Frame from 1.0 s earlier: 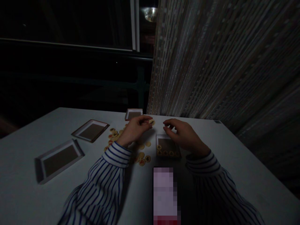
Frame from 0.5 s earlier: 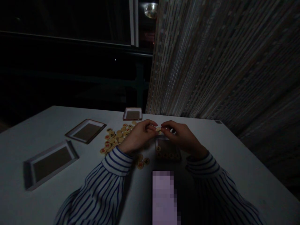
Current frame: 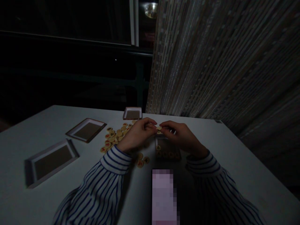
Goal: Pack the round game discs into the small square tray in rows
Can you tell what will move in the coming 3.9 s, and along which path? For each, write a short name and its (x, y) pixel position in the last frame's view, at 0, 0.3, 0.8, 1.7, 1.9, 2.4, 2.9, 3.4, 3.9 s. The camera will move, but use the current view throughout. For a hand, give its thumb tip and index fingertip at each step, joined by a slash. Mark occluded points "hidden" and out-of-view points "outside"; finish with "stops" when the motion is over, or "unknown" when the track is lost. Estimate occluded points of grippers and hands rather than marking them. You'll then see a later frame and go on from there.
round wooden game disc with dark character: (158, 128) (159, 126) (158, 127) (159, 130) (159, 131) (160, 133) (161, 135) (164, 142) (163, 146)
left hand: (158, 130)/(157, 125) (159, 130)/(158, 125) (159, 131)/(160, 127) (158, 129)/(160, 128) (157, 129)/(159, 129) (158, 131)/(159, 132) (157, 133)/(159, 134) (155, 137)/(157, 138) (155, 142)/(158, 142)
right hand: (162, 130)/(159, 126) (162, 129)/(158, 126) (163, 128)/(158, 126) (163, 133)/(158, 129) (161, 135)/(158, 130) (160, 137)/(159, 131) (161, 138)/(160, 134) (165, 144)/(165, 143) (166, 147)/(166, 145)

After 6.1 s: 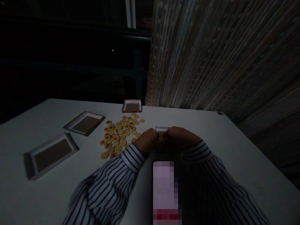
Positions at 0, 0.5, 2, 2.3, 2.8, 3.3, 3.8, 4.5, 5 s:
left hand: (157, 140)/(158, 143) (156, 141)/(157, 142) (127, 108)/(129, 107) (122, 107)/(124, 106) (121, 108)/(122, 107) (121, 112)/(122, 110) (119, 117)/(122, 114) (126, 127)/(131, 124) (128, 126)/(131, 124)
right hand: (168, 142)/(167, 140) (168, 141)/(167, 141) (170, 115)/(167, 112) (162, 109)/(159, 106) (152, 106)/(148, 104) (155, 108)/(151, 106) (150, 113)/(146, 111) (144, 119)/(141, 118) (144, 120)/(141, 118)

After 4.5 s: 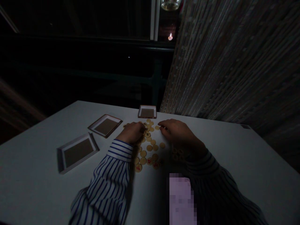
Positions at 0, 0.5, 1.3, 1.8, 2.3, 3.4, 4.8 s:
round wooden game disc with dark character: (145, 128) (145, 128) (147, 125) (153, 121) (162, 123) (174, 129) (175, 130)
left hand: (142, 134)/(146, 130) (143, 132)/(146, 131) (148, 126)/(150, 119) (155, 123)/(156, 117) (164, 126)/(165, 119) (175, 134)/(175, 125) (175, 133)/(175, 126)
right hand: (162, 128)/(158, 126) (162, 128)/(158, 126) (163, 128)/(159, 125) (169, 124)/(165, 120) (180, 129)/(174, 125) (178, 130)/(175, 128) (179, 132)/(177, 130)

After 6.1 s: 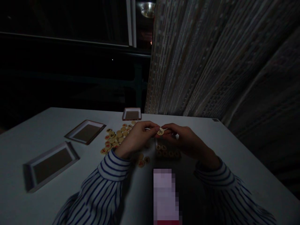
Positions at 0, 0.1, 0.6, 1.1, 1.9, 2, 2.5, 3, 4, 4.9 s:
round wooden game disc with dark character: (161, 132) (162, 132) (163, 133) (164, 135) (167, 137) (168, 138) (170, 144) (170, 146) stops
left hand: (160, 128)/(161, 130) (161, 129)/(162, 131) (162, 131)/(162, 132) (163, 132)/(164, 133) (157, 137)/(159, 139) (157, 139)/(159, 141) (156, 142)/(158, 144) stops
right hand: (163, 138)/(159, 130) (164, 138)/(160, 131) (164, 138)/(162, 133) (165, 140)/(163, 134) (169, 140)/(166, 136) (169, 140)/(167, 137) (172, 145)/(170, 145) (173, 146)/(172, 148) (173, 149)/(172, 150) (174, 146)/(173, 147)

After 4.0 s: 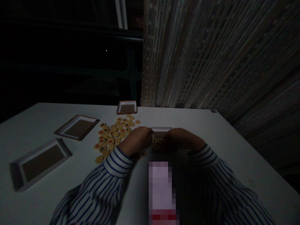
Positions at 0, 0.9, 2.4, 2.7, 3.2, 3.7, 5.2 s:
left hand: (151, 136)/(154, 137) (150, 136)/(153, 136) (145, 122)/(147, 122) (145, 120)/(146, 120) (140, 131)/(141, 130) (142, 150)/(143, 143) (144, 155)/(145, 151)
right hand: (170, 141)/(169, 143) (171, 138)/(169, 140) (169, 126)/(166, 125) (168, 125)/(166, 124) (170, 123)/(167, 123) (163, 134)/(159, 132) (163, 154)/(158, 153)

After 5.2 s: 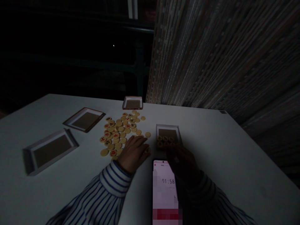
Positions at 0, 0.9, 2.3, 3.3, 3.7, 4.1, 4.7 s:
left hand: (149, 152)/(150, 147) (153, 151)/(154, 144) (157, 147)/(159, 146) (159, 150)/(159, 148) (157, 148)/(159, 144) (158, 150)/(159, 147) (160, 152)/(159, 149)
right hand: (168, 152)/(163, 151) (168, 152)/(164, 151) (165, 153)/(161, 150) (164, 151)/(160, 148) (162, 153)/(160, 147) (163, 152)/(160, 148) (163, 155)/(159, 152)

